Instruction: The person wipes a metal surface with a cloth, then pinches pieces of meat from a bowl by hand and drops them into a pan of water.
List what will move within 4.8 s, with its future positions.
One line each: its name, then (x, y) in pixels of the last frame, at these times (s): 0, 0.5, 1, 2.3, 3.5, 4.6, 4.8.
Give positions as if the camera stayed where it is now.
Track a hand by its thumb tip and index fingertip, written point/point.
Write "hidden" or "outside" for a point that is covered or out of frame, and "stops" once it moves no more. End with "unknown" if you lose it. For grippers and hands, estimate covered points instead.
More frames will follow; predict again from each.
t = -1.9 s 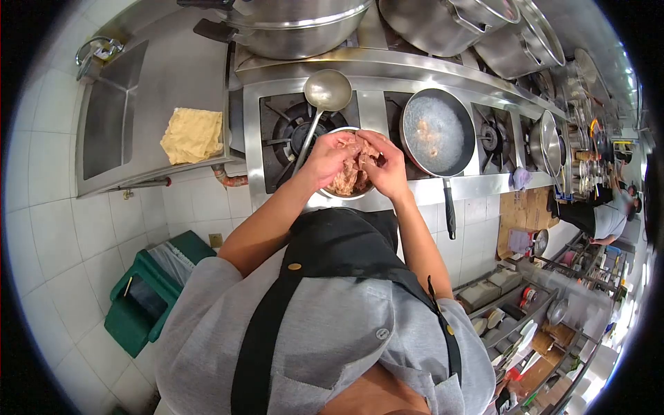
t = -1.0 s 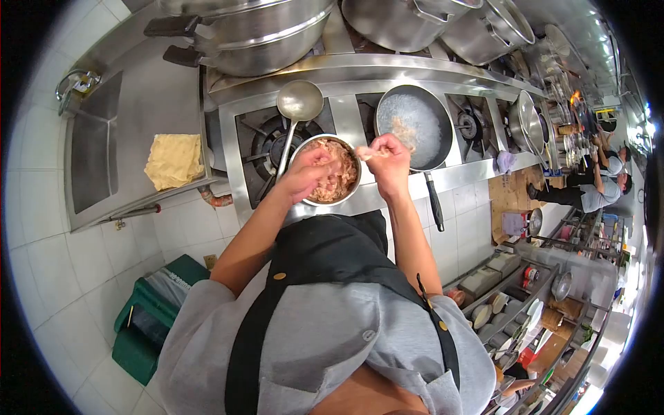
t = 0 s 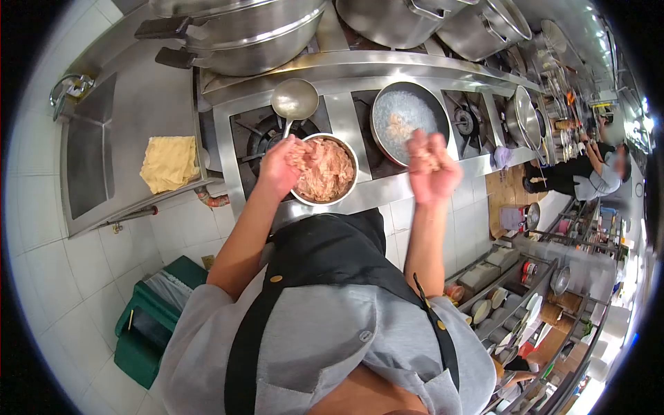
piece of raw pink meat: (424, 159) (425, 138) (409, 136) hidden hidden hidden hidden
piece of raw pink meat: hidden hidden hidden (326, 154) (342, 154) (345, 153) (348, 155)
left hand: (288, 138)/(303, 144) (296, 148)/(307, 150) (284, 167)/(285, 154) (305, 145)/(316, 139) (336, 161)/(336, 154) (336, 149)/(341, 152) (336, 160)/(337, 164)
right hand: (444, 145)/(437, 146) (421, 133)/(420, 131) (416, 126)/(414, 114) (345, 150)/(342, 139) (338, 154)/(337, 147) (345, 155)/(344, 145) (359, 146)/(362, 141)

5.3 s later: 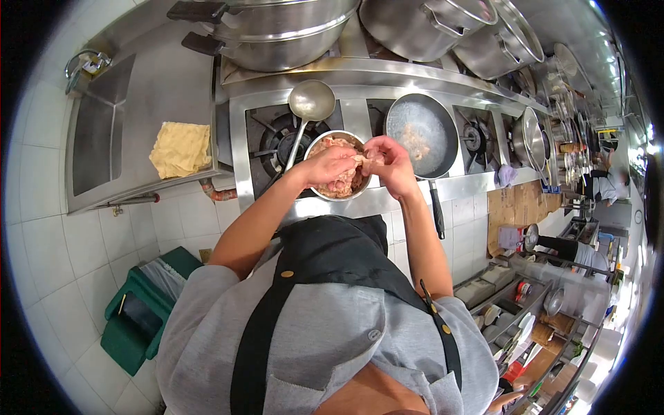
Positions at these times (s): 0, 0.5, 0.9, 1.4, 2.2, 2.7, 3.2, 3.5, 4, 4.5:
piece of raw pink meat: (360, 161) (356, 155) (365, 158) (379, 166) (364, 169) (373, 168) (416, 163) (383, 152) (375, 164) (396, 168)
piece of raw pink meat: hidden hidden hidden hidden hidden hidden (323, 174) (358, 178) (344, 164) (329, 150)
left hand: (353, 165)/(359, 170) (351, 154)/(352, 153) (356, 153)/(358, 157) (360, 164)/(367, 163) (361, 163)/(363, 172) (370, 155)/(364, 166) (323, 158)/(326, 162) (361, 161)/(372, 161) (369, 157)/(381, 150) (326, 135)/(333, 132)
right hand: (365, 164)/(368, 155) (364, 155)/(360, 153) (364, 160)/(363, 158) (387, 163)/(385, 165) (379, 169)/(377, 171) (384, 161)/(388, 164) (424, 149)/(423, 150) (391, 129)/(393, 133) (378, 159)/(377, 140) (409, 160)/(410, 165)

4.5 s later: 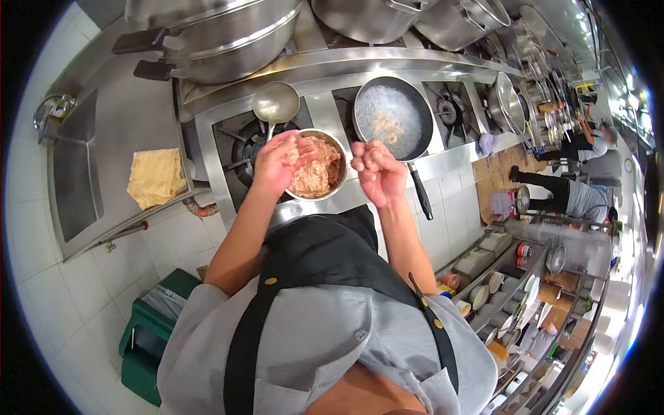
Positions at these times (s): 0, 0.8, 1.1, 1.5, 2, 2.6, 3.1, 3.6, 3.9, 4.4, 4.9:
piece of raw pink meat: (297, 154) (303, 160) (324, 161) (327, 161) (360, 162) (316, 159) (339, 152) (328, 161) (337, 155) (414, 121) hidden
left hand: (291, 138)/(297, 134) (312, 160)/(318, 149) (321, 160)/(327, 150) (322, 161)/(323, 154) (295, 156)/(295, 152) (304, 163)/(307, 158) (324, 157)/(332, 146) (321, 155)/(325, 149) (308, 152)/(312, 147) (266, 148)/(272, 143) (260, 143)/(263, 136)
right hand: (378, 151)/(380, 155) (346, 147)/(339, 121) (331, 168)/(324, 151) (333, 168)/(331, 153) (363, 156)/(360, 155) (314, 159)/(321, 159) (340, 154)/(336, 139) (330, 164)/(330, 147) (342, 157)/(344, 142) (408, 109)/(414, 116) (319, 153)/(320, 144)

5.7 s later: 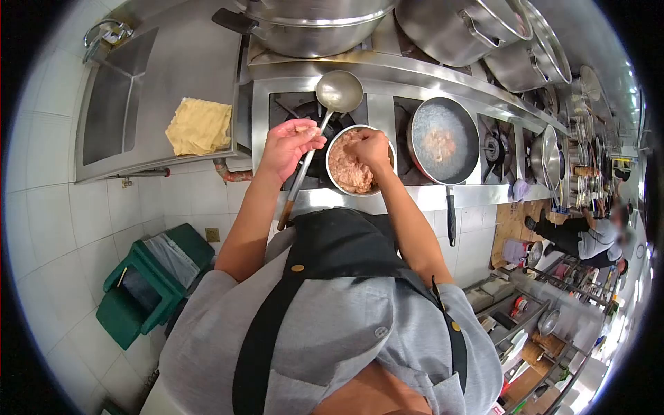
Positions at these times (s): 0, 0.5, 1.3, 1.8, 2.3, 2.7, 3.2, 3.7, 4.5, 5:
piece of raw pink meat: hidden (344, 157) (385, 149) (384, 160) (382, 156) (382, 153) (405, 174) (399, 148) (396, 156) (391, 156)
left hand: (312, 131)/(315, 124) (327, 129)/(331, 123) (382, 140)/(385, 134) (385, 160)/(390, 152) (372, 147)/(375, 143) (375, 143)/(378, 135) (358, 143)/(363, 135) (378, 159)/(390, 125) (383, 152)/(392, 145) (381, 163)/(399, 133)
right hand: (352, 146)/(354, 145) (339, 168)/(334, 159) (391, 153)/(394, 136) (388, 171)/(388, 148) (390, 169)/(390, 158) (375, 158)/(385, 142) (414, 167)/(420, 169) (392, 148)/(404, 132) (397, 161)/(403, 146) (395, 161)/(399, 149)

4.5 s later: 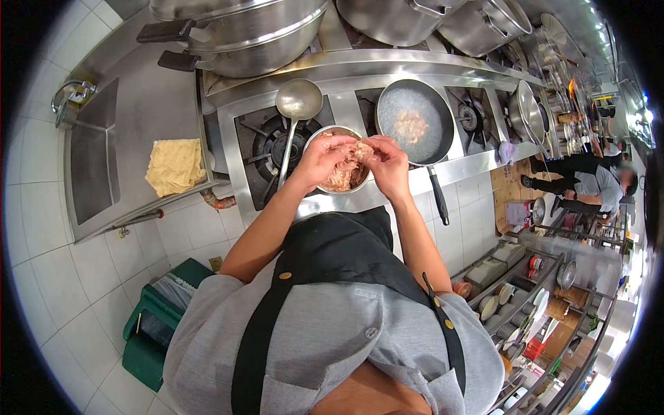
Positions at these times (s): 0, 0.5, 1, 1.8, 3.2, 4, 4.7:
piece of raw pink meat: (361, 151) (355, 152) (375, 152) (425, 140) hidden hidden hidden
piece of raw pink meat: hidden hidden hidden hidden (345, 146) (371, 150) (337, 156)
left hand: (347, 151)/(354, 141) (346, 162)/(355, 128) (321, 147)/(326, 127) (301, 153)/(306, 150) (327, 138)/(340, 133) (314, 143)/(315, 135) (332, 154)/(338, 146)
right hand: (364, 155)/(366, 139) (360, 156)/(363, 143) (387, 147)/(377, 138) (427, 133)/(430, 134) (337, 157)/(342, 138) (388, 129)/(371, 139) (336, 163)/(339, 142)

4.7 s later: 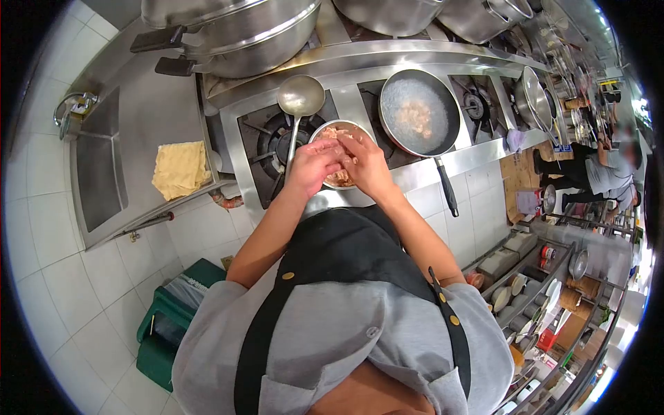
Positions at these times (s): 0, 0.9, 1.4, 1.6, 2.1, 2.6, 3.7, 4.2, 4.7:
piece of raw pink meat: (340, 151) (354, 156) (460, 118) (402, 135) (316, 154) (326, 162) hidden hidden hidden
piece of raw pink meat: hidden hidden hidden hidden hidden hidden hidden (324, 164) (335, 141)
left hand: (335, 149)/(340, 141) (340, 154)/(345, 149) (281, 137)/(291, 138) (291, 140)/(301, 141) (299, 151)/(310, 148) (315, 153)/(323, 151) (281, 143)/(293, 145) (295, 146)/(307, 147) (316, 139)/(329, 136)
right hand: (339, 158)/(341, 137) (351, 165)/(355, 142) (472, 107)/(459, 109) (410, 114)/(403, 123) (313, 164)/(314, 137) (330, 165)/(325, 146) (347, 159)/(343, 144) (329, 171)/(328, 164) (338, 145)/(334, 128)

